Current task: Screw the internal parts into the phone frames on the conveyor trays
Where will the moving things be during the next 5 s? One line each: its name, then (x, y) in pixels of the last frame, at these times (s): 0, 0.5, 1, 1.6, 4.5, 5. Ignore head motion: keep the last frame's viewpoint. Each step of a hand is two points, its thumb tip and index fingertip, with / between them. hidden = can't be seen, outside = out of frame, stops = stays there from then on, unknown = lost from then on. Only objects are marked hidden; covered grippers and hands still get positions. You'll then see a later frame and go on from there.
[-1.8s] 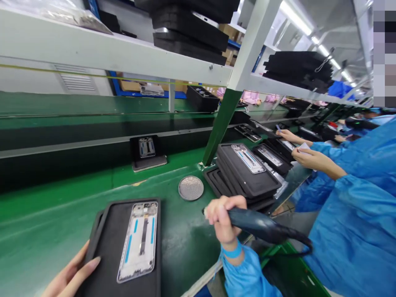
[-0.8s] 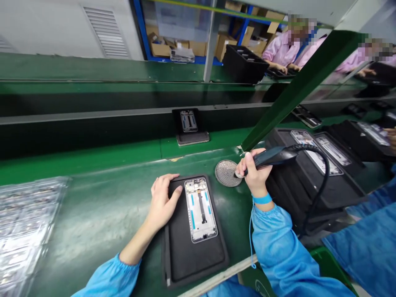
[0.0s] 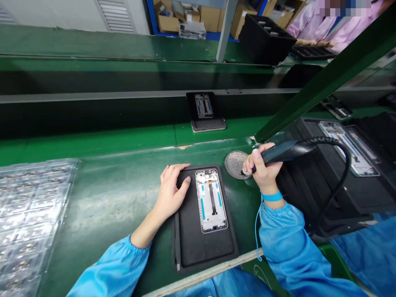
dark corded electric screwdriver: (280, 153) (285, 157) (242, 151) (233, 148) hidden (281, 169)
small black phone component: hidden hidden hidden hidden (213, 216) (224, 225)
left hand: (187, 177)/(190, 167) (191, 178)/(191, 170) (205, 184)/(202, 171) (206, 184)/(203, 171) (209, 216)/(212, 216) (223, 227)/(226, 224)
right hand: (252, 151)/(260, 153) (255, 153)/(262, 155) (208, 156)/(221, 154) (193, 159)/(209, 155) unknown

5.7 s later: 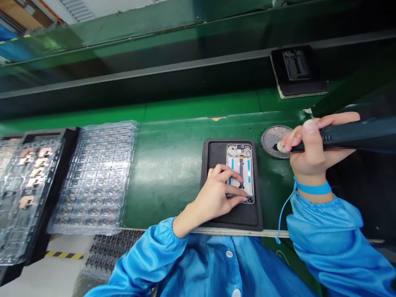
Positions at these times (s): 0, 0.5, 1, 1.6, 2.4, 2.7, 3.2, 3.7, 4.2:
dark corded electric screwdriver: (340, 137) (342, 137) (342, 141) (336, 143) hidden hidden (382, 126) (364, 125) (362, 127)
black tray with phone frame: (233, 183) (233, 183) (233, 183) (233, 183) (233, 183) (233, 181) (233, 168) stops
small black phone component: (248, 198) (247, 199) (245, 205) (244, 205) (245, 208) (245, 207) (245, 181) (245, 178) (245, 178)
left hand: (246, 200)/(246, 199) (244, 200)/(244, 200) (244, 210)/(245, 202) (239, 203)/(240, 203) (240, 206)/(242, 207) (240, 205)/(241, 199) (241, 179)/(240, 175) stops
right hand: (303, 125)/(317, 129) (308, 123)/(323, 129) (371, 114)/(350, 132) (356, 119)/(336, 142) unknown

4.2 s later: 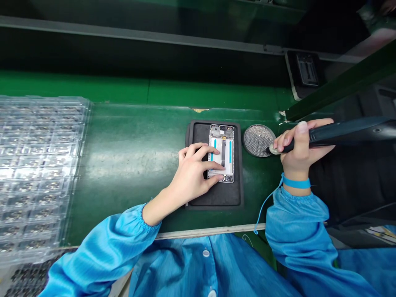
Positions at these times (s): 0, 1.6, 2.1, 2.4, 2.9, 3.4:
dark corded electric screwdriver: (331, 134) (282, 185) (318, 168) (347, 132) (337, 131) (341, 141)
black tray with phone frame: (215, 164) (215, 164) (208, 158) (188, 76) (194, 65) (185, 76)
black tray with phone frame: hidden hidden (208, 167) (208, 167) (208, 167) (210, 192)
small black phone component: (228, 178) (216, 183) (221, 174) (203, 88) hidden hidden
left hand: (219, 177)/(222, 172) (208, 156)/(214, 146) (185, 141)/(185, 127) (163, 68)/(160, 73) (176, 65)/(169, 52) (210, 145)/(215, 142)
right hand: (300, 123)/(305, 131) (239, 186)/(251, 179) (309, 166)/(306, 161) (310, 119)/(316, 129) (300, 121)/(306, 129) (308, 125)/(318, 133)

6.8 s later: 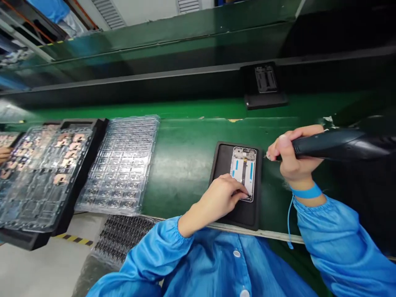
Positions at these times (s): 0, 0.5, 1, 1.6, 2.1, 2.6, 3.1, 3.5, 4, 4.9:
dark corded electric screwdriver: (331, 145) (336, 142) (343, 139) outside (382, 129) (374, 128) (316, 148) (305, 150) (299, 150) outside
black tray with phone frame: (236, 185) (236, 185) (236, 185) (237, 171) (242, 160) stops
small black phone component: (247, 196) (247, 198) (247, 198) (248, 186) (254, 173) (254, 172) (254, 173) (256, 173) (256, 174) hidden
left hand: (245, 196)/(247, 197) (246, 197)/(248, 196) (244, 197)/(240, 194) (245, 185)/(244, 165) (244, 170)/(248, 156) (244, 170)/(248, 156) (245, 171)/(251, 157) (247, 171)/(252, 157) (248, 170)/(253, 156) (263, 118)/(265, 101)
right hand: (278, 139)/(292, 139) (283, 135)/(295, 137) (306, 129)/(323, 131) (364, 122)/(382, 126) (333, 119)/(341, 128) (319, 122)/(331, 130) (274, 151)/(283, 152) (269, 150)/(280, 153) (256, 152)/(271, 152) (323, 153)/(339, 159)

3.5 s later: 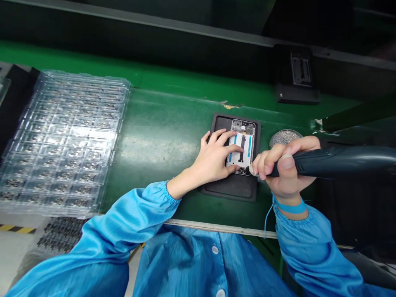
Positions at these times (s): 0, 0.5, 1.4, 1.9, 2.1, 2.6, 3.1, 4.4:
dark corded electric screwdriver: (328, 163) (317, 162) outside outside outside outside (387, 139) (357, 129)
black tray with phone frame: hidden hidden outside outside hidden (228, 164) (226, 181) (231, 196)
left hand: (234, 167)/(241, 153) (236, 166)/(242, 152) (261, 112)/(266, 92) outside/(383, 144) outside/(387, 135) (201, 168)/(192, 144) (203, 154)/(203, 135) (235, 157)/(236, 146)
right hand: (282, 157)/(288, 159) (262, 156)/(275, 156) (339, 168)/(347, 174) outside outside outside (344, 123)/(336, 133) (290, 120)/(294, 128)

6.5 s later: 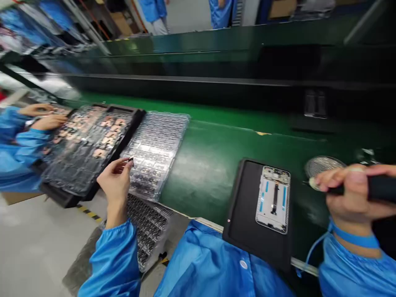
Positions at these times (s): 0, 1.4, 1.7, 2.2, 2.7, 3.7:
dark corded electric screwdriver: (371, 186) outside outside outside outside (351, 182)
black tray with phone frame: (261, 210) (263, 196) (265, 176) stops
small black phone component: (130, 160) (275, 213) (275, 190) (276, 191) stops
left hand: (135, 162)/(134, 161) (269, 209)/(270, 206) (270, 186)/(270, 188) (269, 188)/(268, 190) (268, 187)/(268, 190) (273, 189)/(272, 192)
right hand: (349, 174)/(375, 176) outside outside (375, 153)/(386, 164) (387, 157)/outside (302, 180)/(315, 177)

